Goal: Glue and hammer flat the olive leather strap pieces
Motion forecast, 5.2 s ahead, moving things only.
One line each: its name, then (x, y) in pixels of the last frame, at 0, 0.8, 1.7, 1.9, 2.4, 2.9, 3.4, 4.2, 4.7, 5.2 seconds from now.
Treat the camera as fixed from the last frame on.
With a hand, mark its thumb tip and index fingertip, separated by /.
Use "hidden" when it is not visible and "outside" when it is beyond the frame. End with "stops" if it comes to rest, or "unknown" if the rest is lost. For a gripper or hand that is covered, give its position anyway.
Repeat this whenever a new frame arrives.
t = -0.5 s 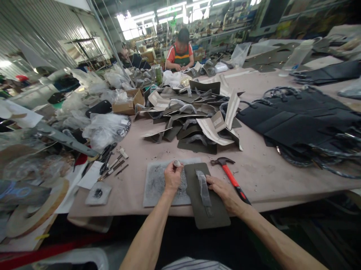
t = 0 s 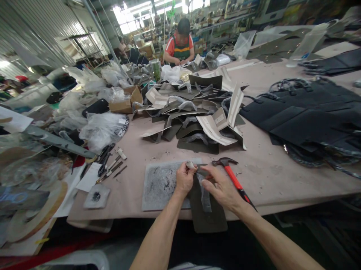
red and black claw hammer: (238, 187) (238, 187) (243, 194) (247, 197) (270, 160) (245, 184) stops
small metal punch tool: (190, 166) (191, 164) (197, 168) (198, 170) (198, 168) (199, 169) (192, 165) (183, 163) (186, 164) (188, 165)
olive leather panel with handle: (208, 200) (203, 195) (206, 198) (206, 199) (205, 198) (206, 199) (205, 197) (199, 197) (200, 195) (202, 197)
left hand: (195, 168)/(194, 166) (197, 166)/(195, 164) (199, 172)/(201, 169) (199, 173)/(202, 171) (200, 173)/(202, 171) (200, 173)/(202, 171) (197, 168)/(195, 167) (190, 165)/(188, 164) (193, 165)/(190, 164) (192, 167)/(192, 166)
right hand: (204, 181)/(200, 171) (197, 196)/(194, 182) (236, 190)/(238, 191) (234, 182)/(236, 188) (248, 164)/(250, 170) (236, 179)/(239, 184) (207, 194)/(200, 193) (200, 188)/(198, 178) (192, 190)/(197, 184) (236, 182)/(243, 178)

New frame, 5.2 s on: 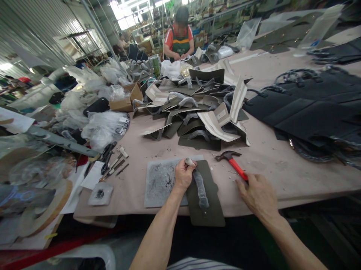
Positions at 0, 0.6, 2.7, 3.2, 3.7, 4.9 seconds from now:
red and black claw hammer: (247, 182) (242, 183) (245, 185) (245, 185) (245, 185) (244, 191)
small metal punch tool: (189, 162) (196, 165) hidden (185, 162) (170, 162) (194, 161)
olive leather panel with handle: (217, 127) (217, 127) (217, 127) (220, 120) (206, 193) (208, 192)
left hand: (194, 164)/(193, 163) (197, 169)/(199, 167) (185, 161)/(190, 165) (189, 162)/(188, 163) (177, 161)/(176, 161) (199, 166)/(200, 163)
right hand: (239, 179)/(245, 175) (232, 173)/(233, 182) (162, 165)/(163, 154) (225, 128)/(225, 131) (215, 196)/(216, 200) (235, 186)/(238, 188)

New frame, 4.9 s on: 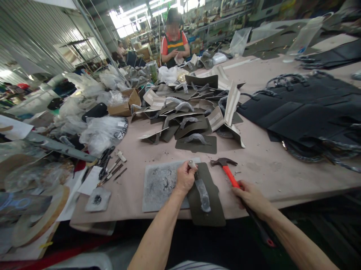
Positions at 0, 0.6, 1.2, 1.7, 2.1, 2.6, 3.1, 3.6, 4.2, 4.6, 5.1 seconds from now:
red and black claw hammer: (240, 193) (229, 180) (237, 175) (242, 189) (242, 189) (242, 189) (242, 189) (242, 189) (242, 193) (235, 177) (222, 181)
small metal punch tool: (191, 164) (196, 167) (195, 167) (194, 168) (168, 149) (186, 161) (184, 166) (187, 166) (190, 168) (193, 168) (193, 170)
olive leather panel with handle: (205, 195) (204, 198) (202, 197) (201, 197) (193, 199) (200, 200) (197, 194) (200, 197) (203, 200) stops
left hand: (196, 168)/(196, 166) (197, 171)/(199, 170) (197, 172)/(199, 171) (198, 171)/(198, 169) (177, 152)/(175, 150) (192, 164)/(191, 163) (190, 167)/(188, 165) (192, 168)/(191, 167) (194, 171)/(194, 169) (193, 173)/(196, 171) (194, 173)/(196, 172)
right hand: (231, 188)/(234, 189) (225, 175)/(233, 182) (229, 176)/(236, 184) (212, 200)/(199, 195) (209, 182)/(208, 181) (196, 182)/(200, 175) (194, 185)/(198, 178) (196, 186)/(197, 180) (236, 190)/(238, 193) (223, 176)/(229, 183) (225, 171)/(232, 179)

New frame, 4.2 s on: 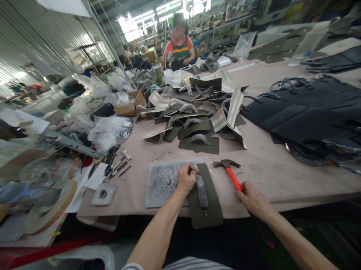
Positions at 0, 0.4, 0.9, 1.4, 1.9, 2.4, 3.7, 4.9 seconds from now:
red and black claw hammer: (243, 192) (236, 174) (224, 177) (238, 183) (240, 184) (240, 184) (240, 184) (227, 170)
small metal punch tool: (193, 167) (196, 167) (195, 169) (195, 168) (180, 162) hidden (185, 162) (193, 164)
olive leather panel with handle: (205, 196) (204, 196) (204, 197) (204, 197) (213, 191) hidden hidden hidden
olive leather panel with handle: (199, 143) (199, 143) (199, 143) (199, 143) (199, 143) (199, 143) (199, 192) (203, 193)
left hand: (196, 170)/(197, 168) (196, 172)/(199, 170) (196, 172)/(199, 171) (197, 172)/(199, 170) (187, 163)/(186, 164) (189, 164)/(188, 164) (190, 164)/(189, 162) (194, 168)/(196, 166)
right hand: (237, 190)/(240, 192) (225, 173)/(231, 181) (227, 169)/(234, 176) (227, 181)/(230, 175) (218, 168)/(215, 164) (183, 151)/(182, 147) (196, 187)/(197, 179) (220, 169)/(225, 175)

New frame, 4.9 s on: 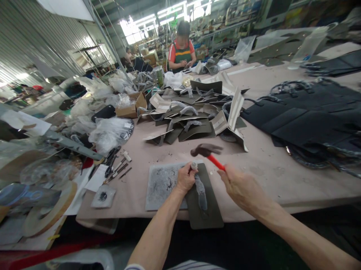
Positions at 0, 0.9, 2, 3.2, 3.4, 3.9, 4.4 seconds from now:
red and black claw hammer: (228, 173) (236, 183) (242, 189) (242, 189) (240, 189) (243, 178) (283, 156)
small metal punch tool: (193, 167) (194, 168) (174, 157) (194, 166) (195, 168) (199, 168) (200, 169)
left hand: (195, 171)/(197, 169) (196, 172)/(198, 170) (180, 157)/(178, 156) (198, 170)/(198, 168) (199, 172)/(199, 169) (200, 173)/(202, 171) (200, 173)/(203, 171)
right hand: (221, 172)/(226, 179) (229, 179)/(232, 179) (207, 182)/(208, 179) (201, 187)/(201, 182) (225, 184)/(229, 178) (234, 176)/(240, 186) (252, 166)/(254, 173)

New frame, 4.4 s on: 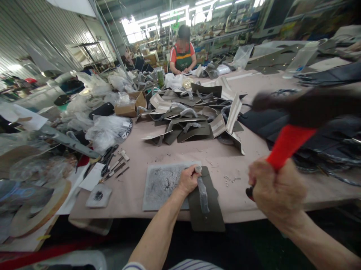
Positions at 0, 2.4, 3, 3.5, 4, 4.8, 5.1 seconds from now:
red and black claw hammer: (279, 159) hidden (239, 195) (239, 195) (240, 194) (247, 175) (237, 191)
small metal punch tool: (198, 170) (176, 164) (189, 165) (193, 165) (195, 165) (199, 170) (199, 171)
olive leather panel with handle: (230, 141) (219, 163) (203, 198) (204, 198) (207, 197) (206, 200) (206, 200)
left hand: (198, 174)/(201, 172) (182, 162)/(180, 163) (196, 168)/(193, 166) (200, 168)/(197, 166) (199, 169)/(199, 167) (200, 173)/(203, 173) (200, 174)/(203, 172)
right hand: (250, 168)/(252, 175) (233, 168)/(225, 166) (211, 216)/(209, 224) (213, 216)/(212, 220) (239, 204)/(241, 200) (243, 175)/(251, 186) (234, 184)/(246, 193)

